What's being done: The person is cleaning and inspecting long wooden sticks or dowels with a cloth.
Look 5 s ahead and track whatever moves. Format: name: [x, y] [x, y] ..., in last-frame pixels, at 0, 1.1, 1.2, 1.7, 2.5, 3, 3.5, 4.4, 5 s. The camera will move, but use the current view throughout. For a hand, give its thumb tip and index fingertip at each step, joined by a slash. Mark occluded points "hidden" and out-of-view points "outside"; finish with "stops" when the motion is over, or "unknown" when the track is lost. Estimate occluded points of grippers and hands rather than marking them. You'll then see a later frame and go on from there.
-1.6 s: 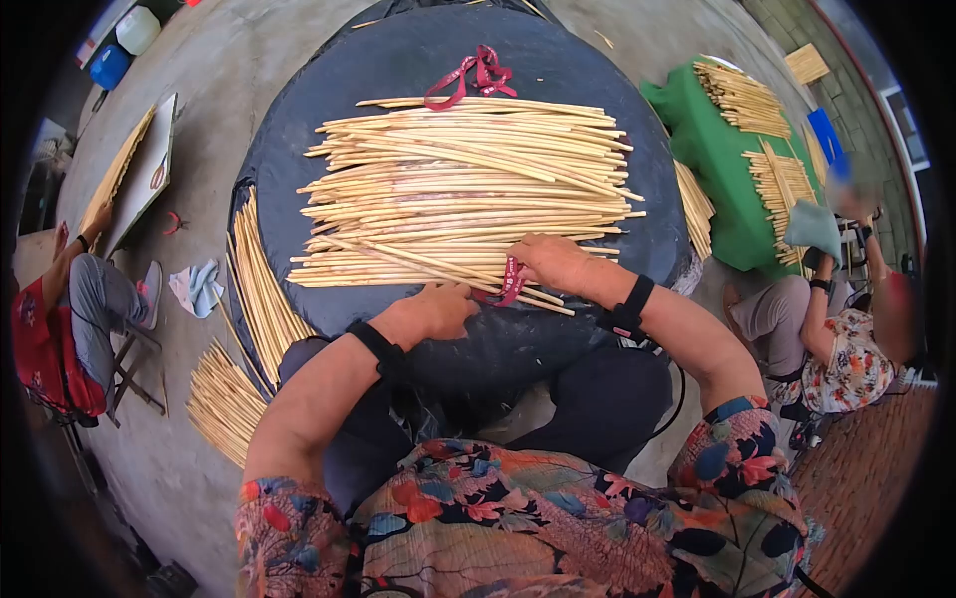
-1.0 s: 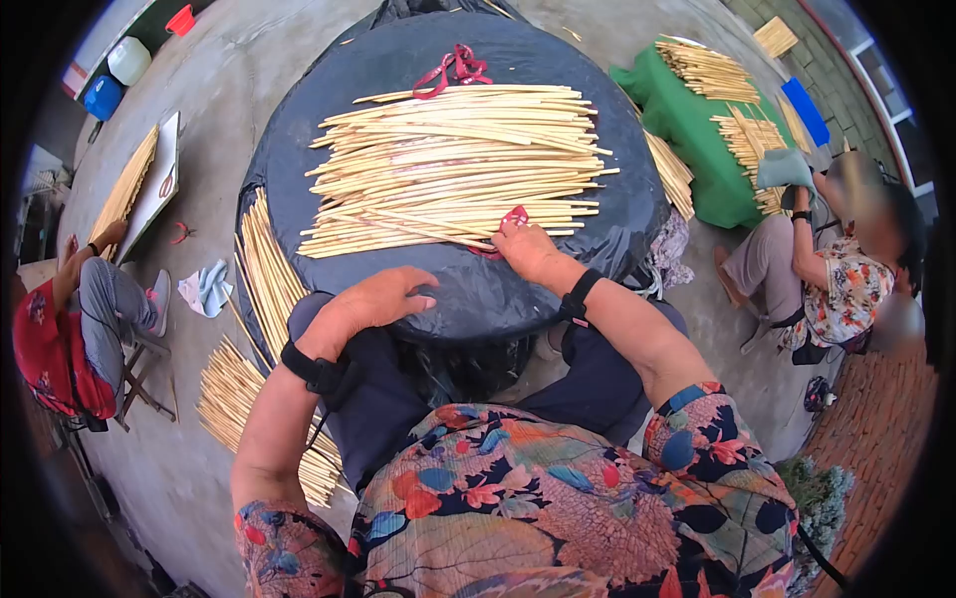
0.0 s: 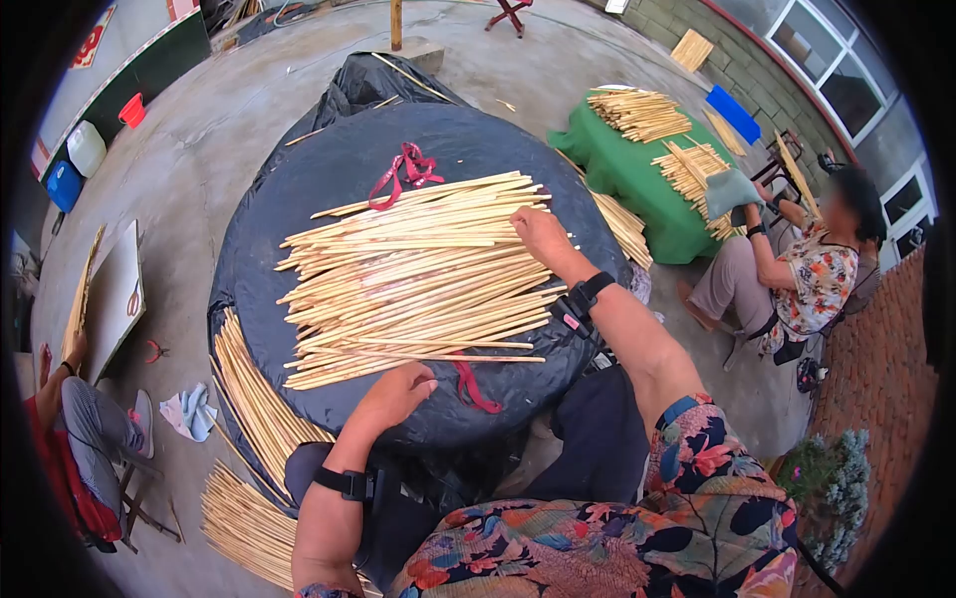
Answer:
purple cloth: hidden [563, 198] [570, 189] [662, 177] [448, 414] [453, 407] stops
left hand: [434, 383]/[429, 377] [433, 377]/[426, 359] [434, 376]/[426, 355] [426, 381]/[418, 364] [420, 391]/[414, 372] [416, 375]/[410, 352] [415, 375]/[406, 350] [409, 385]/[398, 367] [397, 364]/[389, 344]
right hand: [514, 227]/[511, 225] [572, 185]/[572, 184] [588, 179]/[587, 177] [688, 152]/[685, 143] [469, 372]/[460, 369] [487, 334]/[471, 317] [471, 241]/[449, 225] [476, 346]/[466, 339] [506, 321]/[496, 314]

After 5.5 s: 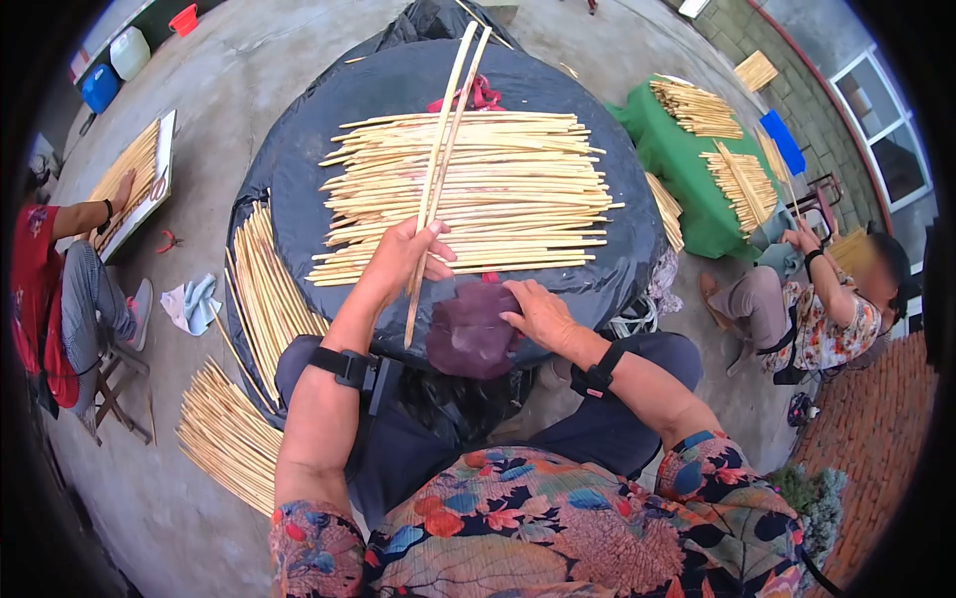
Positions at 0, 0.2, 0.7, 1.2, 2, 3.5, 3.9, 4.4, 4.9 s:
purple cloth: [474, 329] [468, 334] [507, 241] [515, 240] [541, 232] [614, 209] [565, 243] [586, 220] [651, 203]
pair of wooden sticks: [441, 176] [432, 191] [483, 159] [540, 165] [531, 192] [540, 222] [551, 202] [577, 235] [516, 263]
left hand: [436, 221]/[445, 231] [434, 219]/[452, 227] [467, 227]/[476, 224] [521, 245]/[515, 244] [512, 246]/[516, 259] [515, 283]/[531, 295] [537, 260]/[542, 257] [559, 292]/[555, 296] [494, 345]/[498, 352]
right hand: [506, 314]/[510, 284] [498, 327]/[504, 295] [556, 234]/[539, 206] [526, 225]/[520, 212] [562, 230]/[543, 211] [657, 185]/[633, 172] [580, 228]/[561, 219] [599, 193]/[595, 183] [678, 185]/[667, 175]

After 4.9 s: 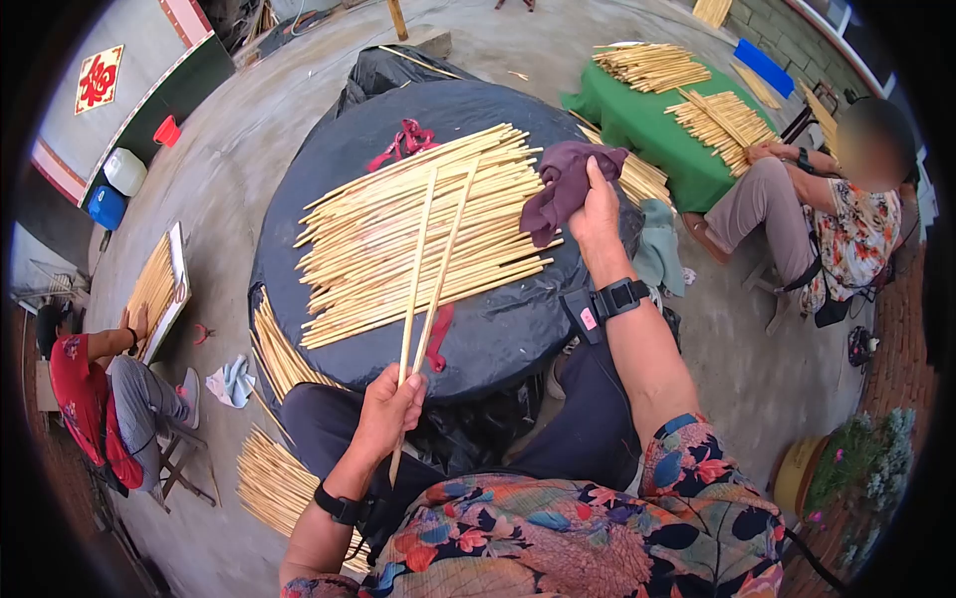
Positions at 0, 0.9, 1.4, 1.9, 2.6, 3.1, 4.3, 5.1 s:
purple cloth: [565, 187] [439, 277] [450, 303] [506, 214] [448, 250] [449, 235] [467, 239] [457, 250]
pair of wooden sticks: [423, 296] [462, 287] [457, 305] [297, 265] [431, 202] [459, 201] [425, 219] [462, 217]
left hand: [418, 374]/[425, 380] [390, 300]/[394, 255] [361, 358]/[351, 346] [242, 384]/[244, 385] [427, 264]/[433, 271] [442, 275]/[449, 282] [419, 279]/[421, 254] [440, 297]/[442, 259]
right hand: [593, 155]/[580, 150] [429, 308]/[428, 283] [450, 306]/[445, 301] [510, 200]/[505, 189] [458, 229]/[439, 229] [456, 210]/[453, 207] [502, 199]/[469, 198] [461, 225]/[459, 221]

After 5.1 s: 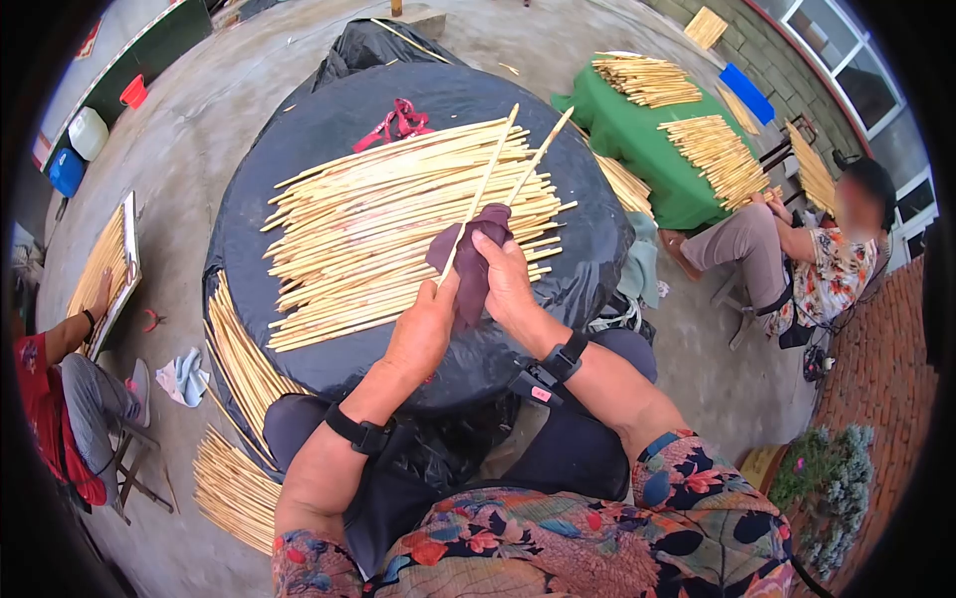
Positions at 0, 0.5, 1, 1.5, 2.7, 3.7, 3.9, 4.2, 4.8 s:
purple cloth: [469, 257] [559, 215] [513, 227] [470, 269] [499, 236] [519, 222] [580, 202] [532, 220] [451, 265]
pair of wooden sticks: [478, 221] [464, 283] [416, 241] [456, 233] [436, 206] [495, 249] [490, 286] [434, 234] [476, 224]
left hand: [445, 308]/[451, 266] [416, 360]/[429, 325] [400, 317]/[401, 293] [441, 301]/[452, 294] [395, 313]/[406, 320] [453, 334]/[455, 338] [419, 365]/[422, 368] [405, 327]/[410, 310] [463, 319]/[461, 335]
right hand: [478, 230]/[473, 225] [589, 177]/[587, 182] [556, 187]/[530, 181] [467, 249]/[463, 239] [533, 196]/[510, 191] [538, 187]/[534, 181] [618, 176]/[614, 174] [566, 181]/[548, 175] [461, 239]/[453, 227]

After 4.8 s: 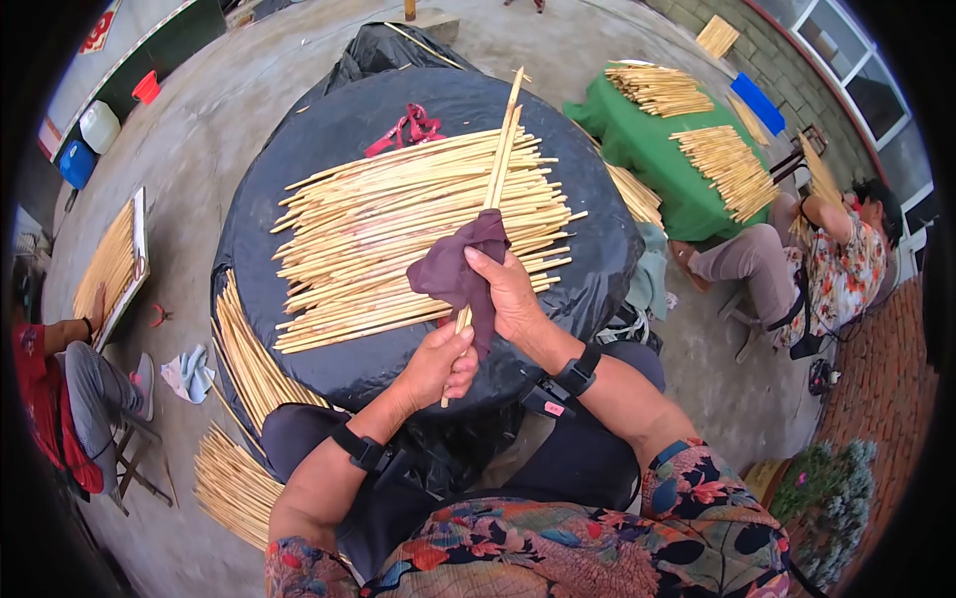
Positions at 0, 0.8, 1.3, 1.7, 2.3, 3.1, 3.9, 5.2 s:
purple cloth: [460, 272] [618, 204] [494, 245] [469, 268] [455, 351] [564, 355] [581, 353] [569, 248]
pair of wooden sticks: [485, 232] [516, 288] [498, 226] [460, 217] [378, 350] [398, 411] [323, 357] [439, 292]
left hand: [470, 326]/[468, 342] [437, 366]/[434, 379] [472, 337]/[476, 350] [449, 315]/[450, 296] [291, 312]/[313, 304] [301, 392]/[314, 376] [180, 342]/[199, 350] [384, 248]/[394, 261]
right hand: [471, 246]/[463, 234] [656, 184]/[645, 175] [537, 209]/[515, 195] [467, 261]/[459, 236] [455, 353]/[452, 340] [587, 349]/[555, 326] [587, 332]/[588, 308] [593, 213]/[582, 207]

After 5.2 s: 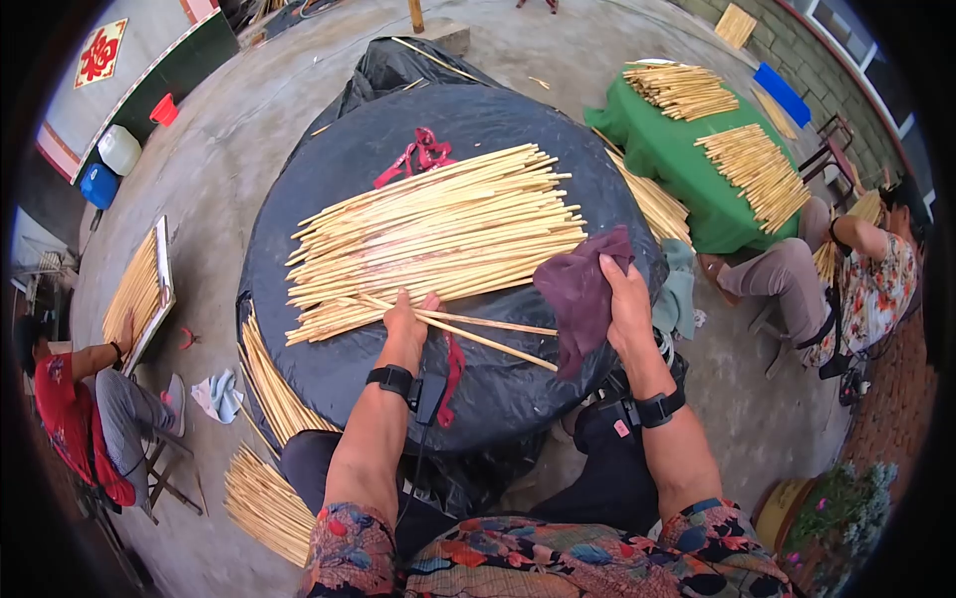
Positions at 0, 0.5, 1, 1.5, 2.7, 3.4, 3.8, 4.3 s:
purple cloth: [580, 292] [569, 282] [569, 290] [576, 284] [584, 286] [579, 286] [566, 281] [540, 319]
pair of wooden sticks: [456, 324] [451, 322] [429, 409] [443, 444] [450, 455] stops
pair of wooden sticks: hidden hidden hidden hidden [422, 305] [421, 324] [452, 241] [565, 295]
left hand: [398, 284]/[409, 294] [392, 277]/[403, 281] [367, 353]/[382, 352] [420, 382]/[413, 375] [375, 332]/[372, 314] [392, 342]/[387, 339] [423, 312]/[435, 321] [549, 357]/[554, 379]
right hand: [604, 254]/[595, 245] [594, 237]/[583, 230] [592, 239]/[584, 228] [604, 231]/[595, 222] [613, 237]/[601, 227] [611, 238]/[596, 230] [620, 248]/[590, 232] [565, 292]/[554, 275]

